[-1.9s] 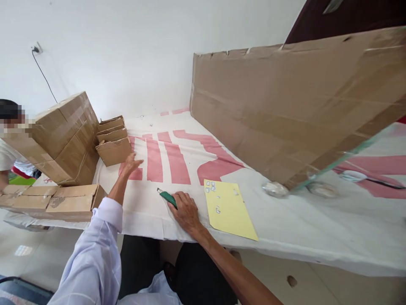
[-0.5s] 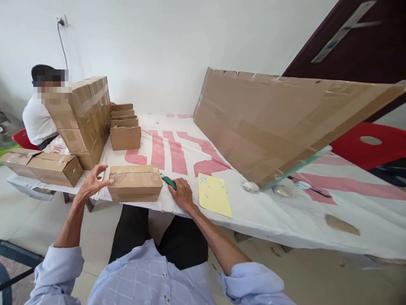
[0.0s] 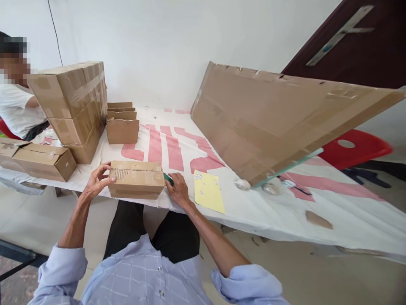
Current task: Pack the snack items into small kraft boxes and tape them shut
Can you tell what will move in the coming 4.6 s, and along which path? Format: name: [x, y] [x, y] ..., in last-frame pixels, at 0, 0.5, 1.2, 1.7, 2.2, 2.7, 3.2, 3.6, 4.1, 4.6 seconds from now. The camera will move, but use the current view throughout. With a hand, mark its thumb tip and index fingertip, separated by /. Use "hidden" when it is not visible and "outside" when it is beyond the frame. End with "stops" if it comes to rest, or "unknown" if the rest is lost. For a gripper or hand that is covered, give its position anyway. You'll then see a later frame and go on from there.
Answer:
small kraft box with printed flap: [136, 180] [136, 180] [135, 175] [135, 174] [137, 180] [141, 183] [156, 193] [157, 200] [159, 202] [167, 194]
yellow snack box: hidden hidden hidden hidden [137, 184] [143, 189] [155, 195] [157, 197] [159, 200] hidden
left hand: [115, 178]/[111, 172] [122, 190]/[118, 168] [121, 193]/[113, 164] [121, 194]/[112, 161] [122, 197]/[115, 163] [129, 203]/[120, 166] [144, 209]/[137, 171] [147, 216]/[141, 172] [145, 214]/[145, 179] [153, 213]/[155, 167]
right hand: [167, 180]/[164, 176] [167, 178]/[165, 175] [160, 177]/[156, 171] [161, 178]/[162, 177] [167, 200]/[169, 204] [153, 190]/[150, 186] [161, 190]/[156, 183] [159, 202]/[153, 190] [159, 205]/[152, 192] [170, 204]/[166, 193]

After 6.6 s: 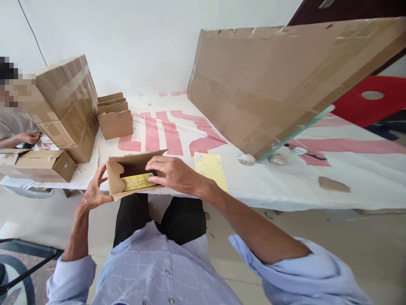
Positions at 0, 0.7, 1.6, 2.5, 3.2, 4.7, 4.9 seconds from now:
small kraft box with printed flap: [137, 175] [132, 172] [115, 146] [115, 146] [115, 146] [123, 143] [129, 146]
yellow snack box: [138, 181] [131, 163] [133, 159] [133, 149] [138, 153] [79, 160] [87, 154]
left hand: [118, 197]/[109, 161] [118, 190]/[111, 158] [116, 167]/[116, 153] [122, 152]/[123, 150] [130, 155]/[128, 155] [82, 171]/[71, 169] unknown
right hand: [149, 178]/[144, 174] [144, 163]/[136, 155] [149, 143]/[146, 138] [149, 145]/[147, 139] [153, 148]/[150, 144] [135, 136]/[129, 134] [141, 146]/[141, 149]

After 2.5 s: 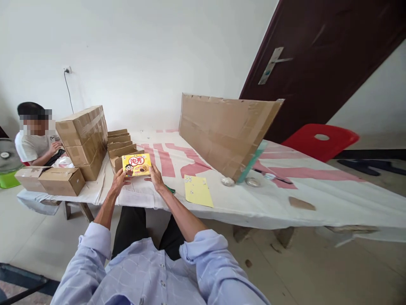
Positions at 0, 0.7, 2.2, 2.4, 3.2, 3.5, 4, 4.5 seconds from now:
small kraft box with printed flap: [122, 161] [122, 161] [129, 163] [134, 165] [137, 170] [136, 172] [120, 165] [120, 156]
yellow snack box: [136, 165] [140, 169] [96, 171] [103, 167] [122, 155] [122, 151] [122, 151] hidden
left hand: [128, 169]/[128, 169] [134, 173]/[132, 174] [94, 183]/[85, 182] unknown
right hand: [149, 166]/[148, 162] [152, 168]/[150, 166] [138, 159]/[134, 158] [143, 167]/[142, 169] [149, 178]/[147, 183] [147, 180]/[145, 185] [127, 172]/[124, 171] [168, 191]/[168, 187]

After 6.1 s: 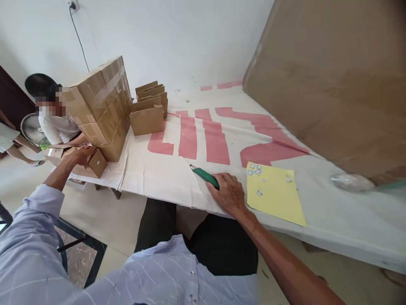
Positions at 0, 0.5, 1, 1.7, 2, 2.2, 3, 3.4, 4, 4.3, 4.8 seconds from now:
small taped kraft box: hidden [105, 165] [144, 165] [146, 164] [146, 164] [146, 164] [142, 163] [144, 163] [149, 165] stops
green utility knife: [206, 176] [205, 175] [217, 170] stops
right hand: [209, 181]/[210, 177] [209, 180]/[208, 176] [186, 174]/[186, 169] [161, 168]/[159, 170] [161, 168]/[160, 171] [161, 168]/[161, 170] [165, 166]/[166, 169] [272, 170]/[270, 173] [284, 162]/[274, 164] [281, 161]/[273, 164] [278, 164]/[271, 167]

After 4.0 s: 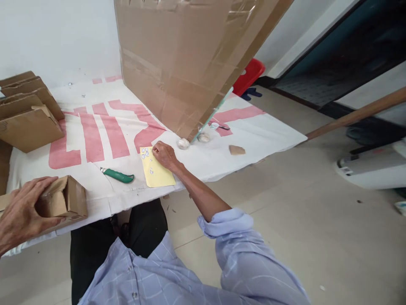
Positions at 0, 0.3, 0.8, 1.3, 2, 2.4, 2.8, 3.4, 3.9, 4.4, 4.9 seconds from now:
small taped kraft box: [52, 206] [53, 204] [53, 204] [43, 210] [53, 221] [65, 214] [69, 214] [67, 216] [72, 226] [73, 223] [69, 229]
left hand: [59, 209]/[57, 181] [60, 209]/[58, 181] [62, 210]/[59, 181] [48, 214]/[44, 179] [28, 258]/[10, 210] [51, 271]/[1, 222] [58, 275]/[12, 231] [48, 270]/[14, 233] [43, 274]/[30, 232] [47, 267]/[40, 227] [40, 258]/[40, 227]
right hand: [156, 151]/[153, 154] [155, 150]/[152, 153] [154, 153]/[152, 156] [157, 150]/[152, 152] [82, 204]/[82, 190] [97, 192]/[97, 185] [99, 188]/[100, 186] [96, 191]/[97, 184] [93, 203]/[97, 191] [102, 193]/[102, 186] [124, 181]/[124, 182]

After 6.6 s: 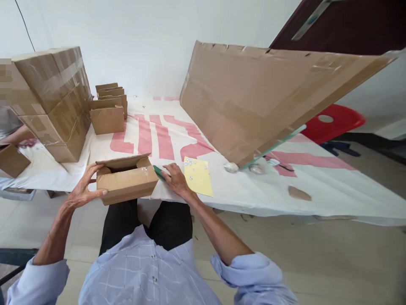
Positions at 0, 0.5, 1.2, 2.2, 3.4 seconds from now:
green utility knife: [160, 173] [154, 168] hidden hidden hidden
left hand: [107, 190]/[105, 166] [106, 188]/[102, 161] [111, 177]/[108, 168] unknown
right hand: [161, 168]/[159, 168] [141, 171]/[140, 172] [140, 166]/[136, 167] [143, 184]/[142, 188] [133, 184]/[125, 172]

